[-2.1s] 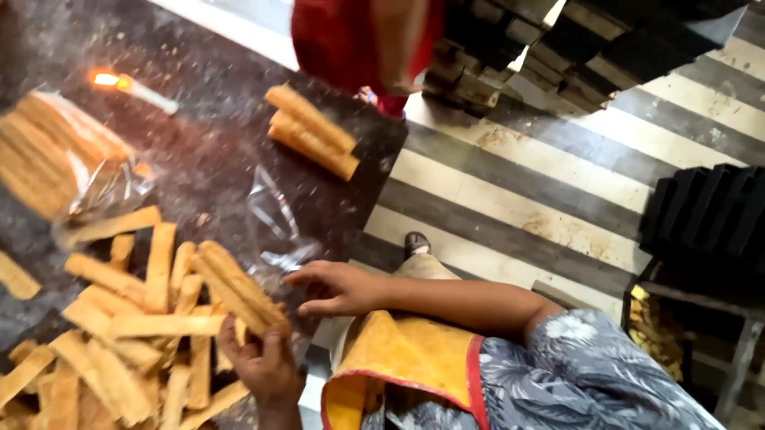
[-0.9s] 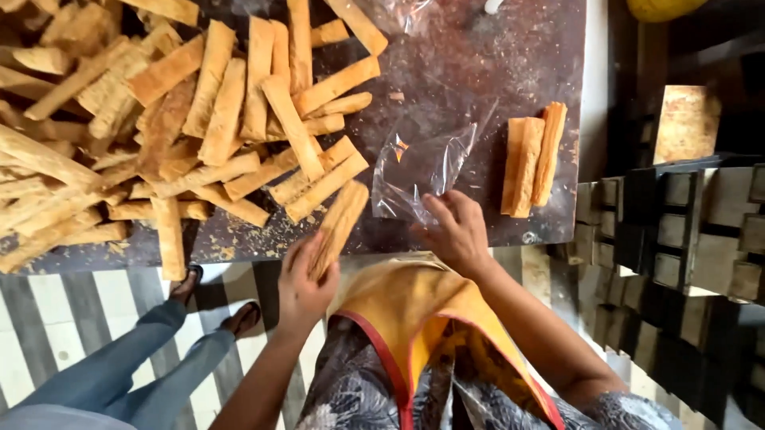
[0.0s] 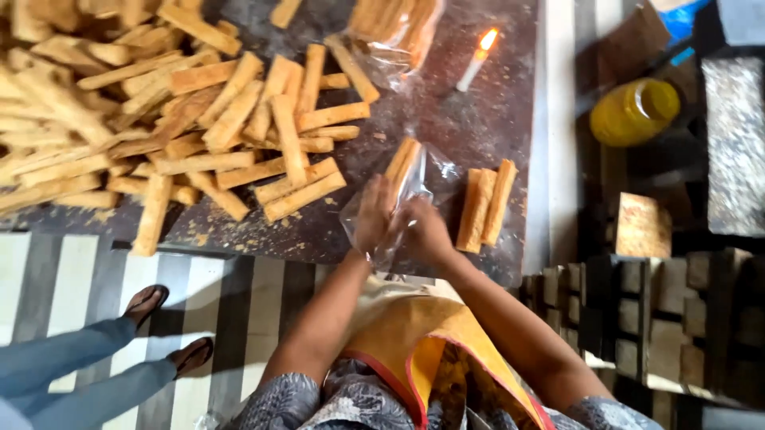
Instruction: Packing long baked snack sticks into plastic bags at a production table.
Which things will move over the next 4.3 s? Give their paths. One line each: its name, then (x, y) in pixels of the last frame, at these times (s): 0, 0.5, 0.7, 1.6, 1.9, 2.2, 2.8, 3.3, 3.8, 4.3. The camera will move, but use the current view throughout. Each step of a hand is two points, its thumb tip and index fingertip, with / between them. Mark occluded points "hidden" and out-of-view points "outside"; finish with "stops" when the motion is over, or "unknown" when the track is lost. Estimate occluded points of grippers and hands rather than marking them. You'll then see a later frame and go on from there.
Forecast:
clear plastic bag: (397, 203) (394, 189) (376, 196) (365, 180) stops
bunch of baked snack sticks: (398, 173) (386, 166) (380, 170) stops
bunch of baked snack sticks: hidden hidden hidden hidden hidden hidden hidden outside (337, 197) (326, 191)
baked snack stick: hidden hidden hidden hidden (172, 93) (101, 86) (87, 123) (117, 99) hidden hidden
left hand: (398, 209)/(388, 178) (356, 236)/(359, 221) (221, 154)/(211, 141) (144, 112)/(145, 79) (161, 106)/(164, 82) (99, 96)/(97, 82) (94, 138)/(79, 125) (134, 123)/(106, 104) (241, 52)/(229, 47) (259, 137)/(265, 121)
right hand: (398, 226)/(398, 208) (400, 197)/(404, 165) (390, 177)/(402, 154) (239, 130)/(220, 114) (236, 120)/(243, 121) (205, 64)/(208, 56) (188, 87)/(172, 70) (256, 2)/outside (350, 197)/(349, 196) (348, 194)/(340, 186)

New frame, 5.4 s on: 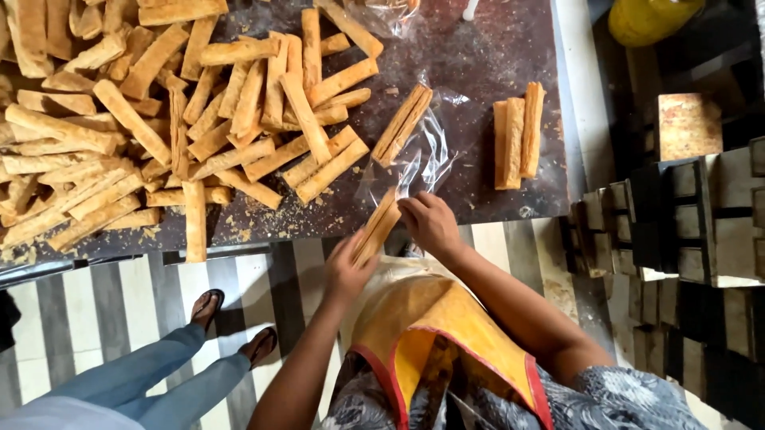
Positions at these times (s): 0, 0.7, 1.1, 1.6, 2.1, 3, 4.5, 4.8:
bunch of baked snack sticks: (377, 227) (455, 161) (450, 165) stops
bunch of baked snack sticks: hidden hidden hidden hidden (279, 149) (318, 147) (381, 202) (329, 234)
left hand: (373, 253)/(362, 225) (433, 199)/(429, 185) (311, 185)/(315, 180) (285, 168)/(280, 144) (278, 174)/(267, 161) (307, 167)/(305, 145) (395, 244)/(350, 209) (340, 271)/(303, 238)
right hand: (402, 209)/(401, 204) (406, 173)/(414, 147) (394, 171)/(401, 142) (328, 122)/(320, 99) (341, 131)/(345, 116) (324, 167)/(332, 155) (372, 228)/(378, 207) (409, 186)/(406, 175)

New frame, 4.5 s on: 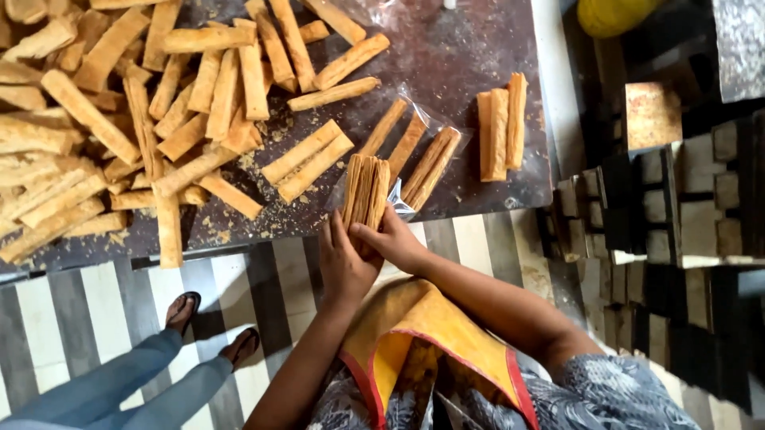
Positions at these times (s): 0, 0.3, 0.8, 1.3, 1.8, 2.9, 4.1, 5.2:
clear plastic bag: (404, 155) (400, 159) (404, 167) (398, 165) (393, 164) (401, 145) (402, 165) (399, 175)
bunch of baked snack sticks: (392, 136) (392, 136) (384, 150) (380, 143) (382, 133) (387, 116) (389, 137) (382, 149)
bunch of baked snack sticks: (430, 167) (430, 167) (430, 161) (431, 156) (425, 178) (429, 162) (431, 179) (423, 190)
bunch of baked snack sticks: (365, 201) (311, 234) (350, 232) (355, 219) (373, 189) (400, 148) (403, 166) (398, 175)
left hand: (381, 243)/(333, 209) (323, 272)/(283, 240) (344, 267)/(327, 222) (356, 251)/(334, 211) (370, 232)/(345, 196) (358, 180)/(355, 170) (356, 200)/(353, 189) (357, 209)/(355, 195)
right hand: (356, 228)/(361, 205) (393, 183)/(389, 172) (403, 175)/(388, 150) (406, 176)/(391, 134) (420, 150)/(411, 112) (430, 102)/(427, 79) (426, 122)/(417, 98) (421, 121)/(420, 117)

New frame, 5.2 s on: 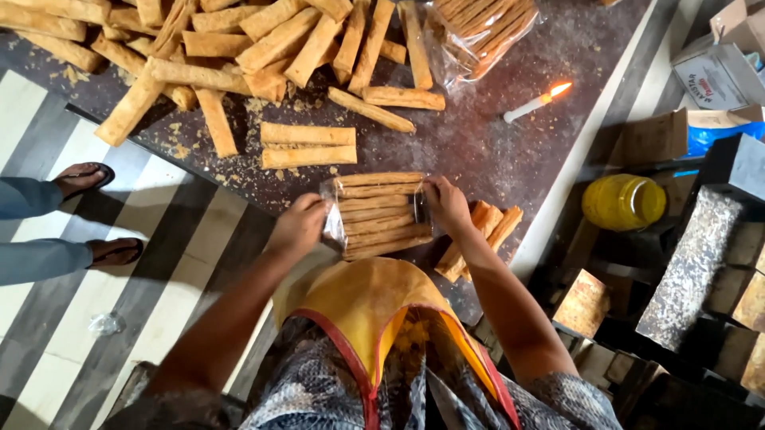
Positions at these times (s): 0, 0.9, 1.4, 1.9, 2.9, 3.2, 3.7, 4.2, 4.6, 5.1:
clear plastic bag: (378, 215) (398, 209) (399, 205) (410, 202) (479, 6) stops
bunch of baked snack sticks: (379, 184) (395, 178) (412, 175) (412, 176) outside hidden hidden hidden hidden hidden
bunch of baked snack sticks: (387, 241) (392, 242) (396, 239) (419, 234) (497, 6) hidden hidden hidden hidden hidden
bunch of baked snack sticks: (377, 215) (397, 208) (408, 207) (414, 205) outside hidden hidden hidden hidden hidden
clear plastic bag: hidden hidden hidden hidden hidden hidden outside (347, 137) (377, 181) (334, 212)
left hand: (322, 218)/(329, 205) (360, 201)/(358, 195) (340, 215)/(345, 224) (368, 206)/(362, 213) (452, 50)/(445, 46) (329, 136)/(334, 133) (284, 75)/(290, 67) (325, 91)/(327, 73) (347, 213)/(331, 192) (335, 245)/(334, 239)
right hand: (427, 187)/(428, 182) (373, 227)/(380, 190) (381, 229)/(382, 188) (385, 219)/(383, 186) (422, 162)/(428, 146) outside outside (340, 124)/(347, 114) (390, 213)/(395, 220) (358, 263)/(353, 243)

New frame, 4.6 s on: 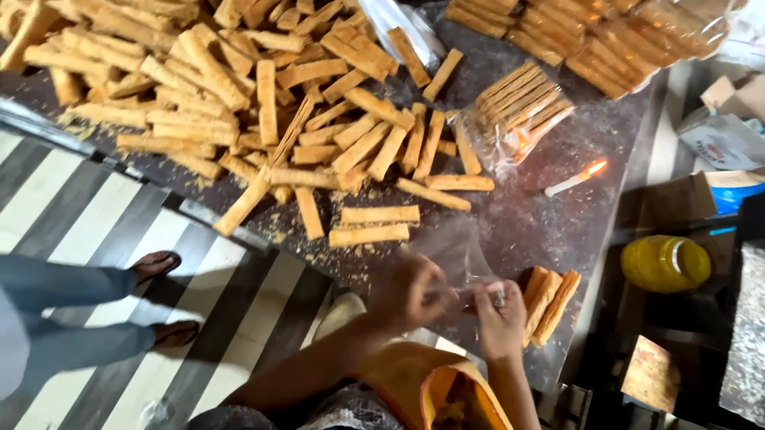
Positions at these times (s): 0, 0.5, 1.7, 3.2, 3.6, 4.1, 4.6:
clear plastic bag: (454, 260) (417, 290) (456, 242) (454, 230) stops
bunch of baked snack sticks: hidden hidden hidden (383, 171) (399, 173) (408, 172) (431, 259)
left hand: (449, 290)/(436, 273) (429, 320)/(428, 314) (392, 251)/(393, 239) (313, 51)/(315, 44) (327, 51)/(333, 31) (376, 221)/(376, 211) (404, 295)/(397, 254)
right hand: (478, 288)/(480, 295) (457, 336)/(456, 318) (466, 299)/(472, 281) (387, 212)/(390, 204) (401, 210)/(401, 205) (409, 215)/(414, 204) (405, 271)/(426, 252)

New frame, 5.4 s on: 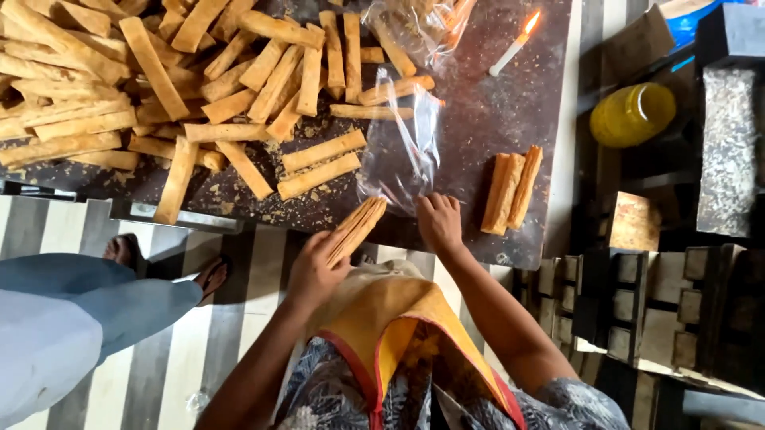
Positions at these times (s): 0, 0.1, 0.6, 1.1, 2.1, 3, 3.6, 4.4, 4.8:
clear plastic bag: (400, 143) (406, 144) (436, 185) (430, 191) (420, 191) (410, 175) stops
bunch of baked snack sticks: (353, 233) (352, 239) (423, 172) (423, 171) (411, 166) (402, 157) stops
bunch of baked snack sticks: hidden hidden hidden hidden hidden outside outside (84, 8) (261, 81)
left hand: (345, 255)/(342, 228) (346, 263)/(342, 235) (424, 187)/(417, 171) (424, 196)/(415, 163) (381, 227)/(383, 206) (231, 35)/(225, 19) outside (80, 12)/outside (243, 83)/(249, 78)
right hand: (417, 206)/(416, 195) (417, 200)/(417, 194) (404, 236)/(399, 227) (409, 252)/(397, 239) (417, 198)/(426, 166) (281, 94)/(281, 87) (185, 31)/(178, 24) (226, 22)/(255, 17) (258, 99)/(268, 92)

